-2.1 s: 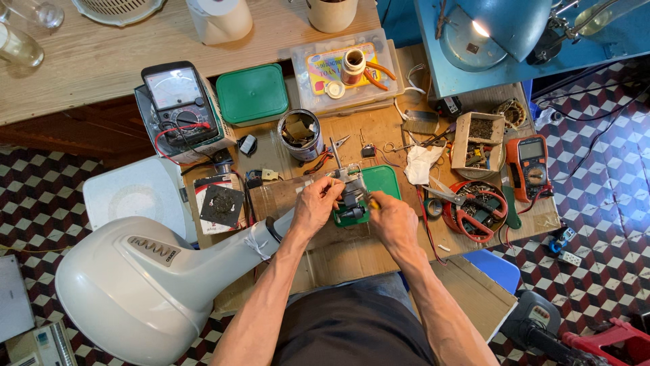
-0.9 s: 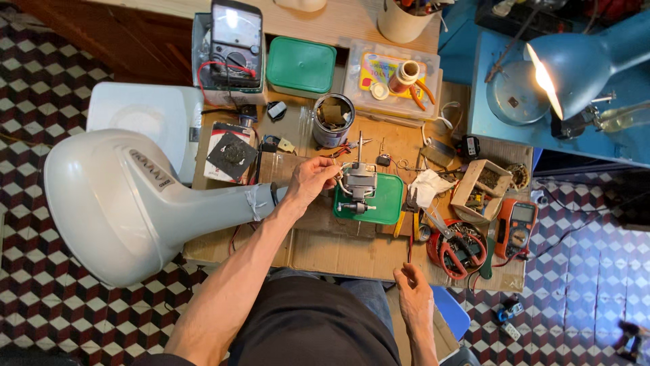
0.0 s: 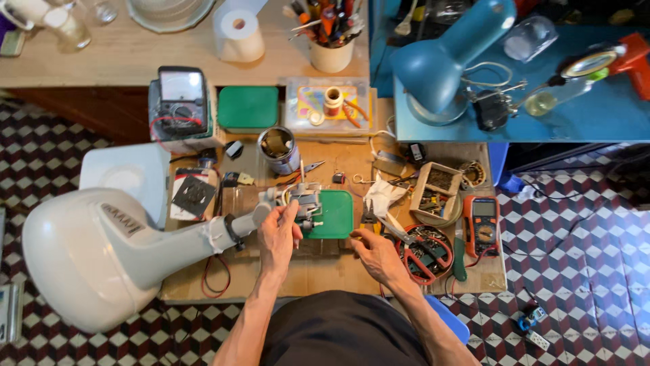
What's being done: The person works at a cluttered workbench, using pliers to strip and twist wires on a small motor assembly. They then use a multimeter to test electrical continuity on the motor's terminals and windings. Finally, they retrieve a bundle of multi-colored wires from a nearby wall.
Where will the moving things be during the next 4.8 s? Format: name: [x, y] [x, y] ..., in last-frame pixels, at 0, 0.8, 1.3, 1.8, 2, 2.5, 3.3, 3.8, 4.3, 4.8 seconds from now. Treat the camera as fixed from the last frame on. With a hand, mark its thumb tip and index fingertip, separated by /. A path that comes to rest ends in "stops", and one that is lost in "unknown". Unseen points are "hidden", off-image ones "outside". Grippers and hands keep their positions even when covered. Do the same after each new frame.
copper-wound motor stator: [472, 174] [472, 174] [472, 174] [471, 169] [471, 171] [483, 169] [338, 210] stops
left hand: [292, 210]/[297, 215] [333, 198]/[357, 205] [317, 219]/[324, 222] [319, 243]/[321, 246] [316, 244]/[317, 247] [307, 260]/[308, 263] [303, 257]/[306, 253] [325, 242]/[332, 244] [327, 231]/[333, 231] [331, 236]/[331, 231]
right hand: [351, 240]/[351, 234] [440, 277]/[464, 271] [475, 195]/[506, 171] [462, 179]/[488, 152] [463, 177]/[489, 153] [467, 178]/[503, 153] [328, 221]/[349, 188] [364, 250]/[371, 246] [349, 233]/[349, 230] [341, 232]/[336, 231]

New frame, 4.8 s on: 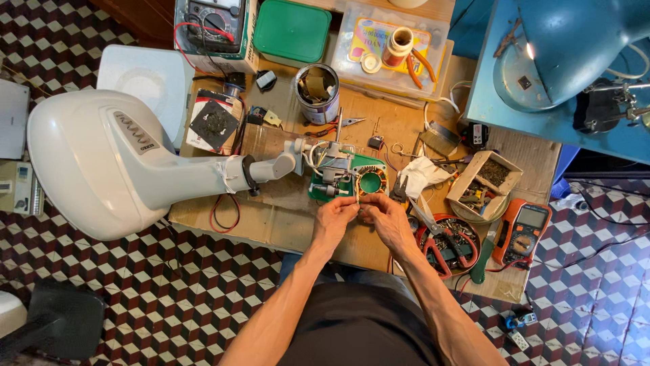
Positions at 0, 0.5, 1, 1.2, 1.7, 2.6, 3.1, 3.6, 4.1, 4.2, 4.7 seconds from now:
left hand: [354, 207]/[355, 201] [356, 208]/[355, 206] [356, 208]/[354, 205] [359, 222]/[357, 220] [354, 225]/[357, 229] [402, 218]/[400, 219] [418, 231]/[414, 234] [413, 237]/[408, 238] [417, 237]/[411, 237] stops
right hand: [368, 207]/[362, 204] [365, 202]/[366, 202] [378, 206]/[376, 209] [382, 205]/[381, 204] [511, 255]/[508, 252] [529, 251]/[534, 247] [530, 246]/[529, 253] [528, 251]/[535, 247] [532, 255]/[530, 247] stops

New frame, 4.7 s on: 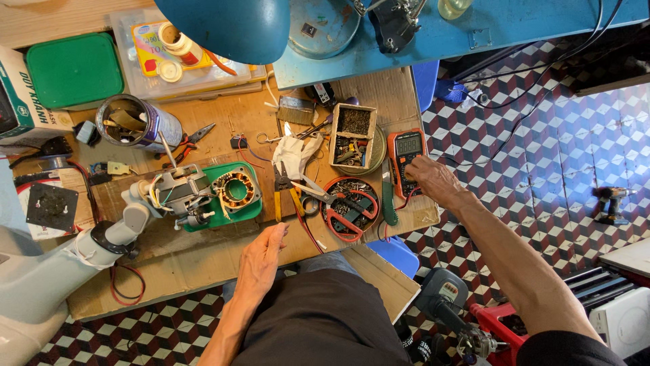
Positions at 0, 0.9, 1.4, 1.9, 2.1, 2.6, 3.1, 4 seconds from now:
red test probe with lead: hidden hidden hidden [361, 284] [340, 283] [317, 262] [238, 261] [247, 203]
black test probe with lead: hidden hidden hidden [348, 255] [330, 255] [314, 241] [219, 258] [212, 224]
left hand: [279, 229]/[285, 228] [297, 249]/[295, 243] [382, 278]/[381, 246] [352, 235]/[368, 247] [335, 215]/[350, 229] [320, 216]/[326, 218] [216, 255]/[241, 251] [215, 216]/[233, 216]
right hand: [415, 182]/[411, 175] [377, 238]/[383, 239] [411, 245]/[408, 232] [469, 317]/[426, 287] outside/[431, 341] unknown

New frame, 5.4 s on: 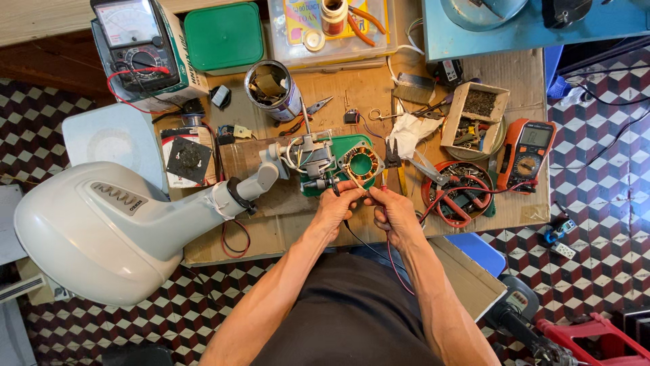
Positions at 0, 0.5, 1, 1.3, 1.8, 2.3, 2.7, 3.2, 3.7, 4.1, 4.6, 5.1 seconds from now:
red test probe with lead: [384, 189] [380, 188] [381, 187] [382, 185] [375, 190] [380, 186] [380, 184] [368, 188] [363, 191] [357, 192] stops
black test probe with lead: [336, 189] [335, 189] [335, 191] [334, 192] [330, 202] [331, 201] [337, 200] [331, 203] [337, 218] stops
left hand: [361, 191]/[362, 186] [358, 192]/[359, 186] [357, 194]/[360, 187] [356, 196]/[360, 189] [358, 196]/[360, 194] [352, 196]/[356, 197] [352, 194]/[355, 195] [346, 196]/[350, 199] [330, 198]/[346, 202] [333, 204]/[338, 196] stops
right hand: [375, 188]/[371, 194] [369, 190]/[367, 195] [368, 187]/[368, 190] [369, 185]/[369, 189] [364, 190]/[368, 191] [367, 185]/[368, 190] [368, 184]/[366, 190] [359, 191]/[360, 198] [354, 192]/[354, 197] [347, 192]/[349, 197] [345, 192]/[346, 197] [357, 190]/[351, 197]

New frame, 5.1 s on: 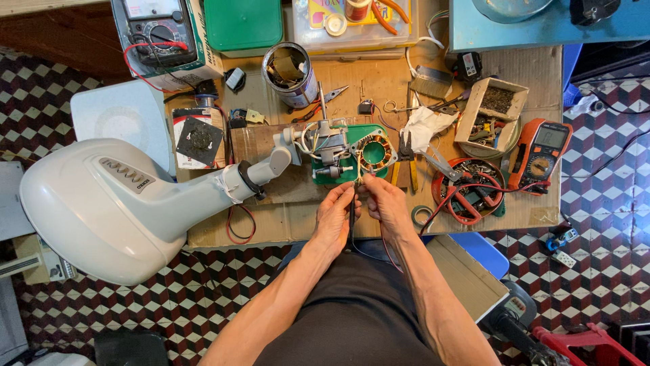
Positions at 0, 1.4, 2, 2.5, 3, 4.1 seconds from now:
red test probe with lead: [372, 185] [387, 204] [388, 203] [387, 204] [387, 201] [386, 211]
right hand: [371, 179]/[364, 186] [387, 191]/[379, 179] [390, 189]/[380, 177] [388, 188]/[380, 177] [388, 190]/[381, 178] [389, 193]/[377, 187]

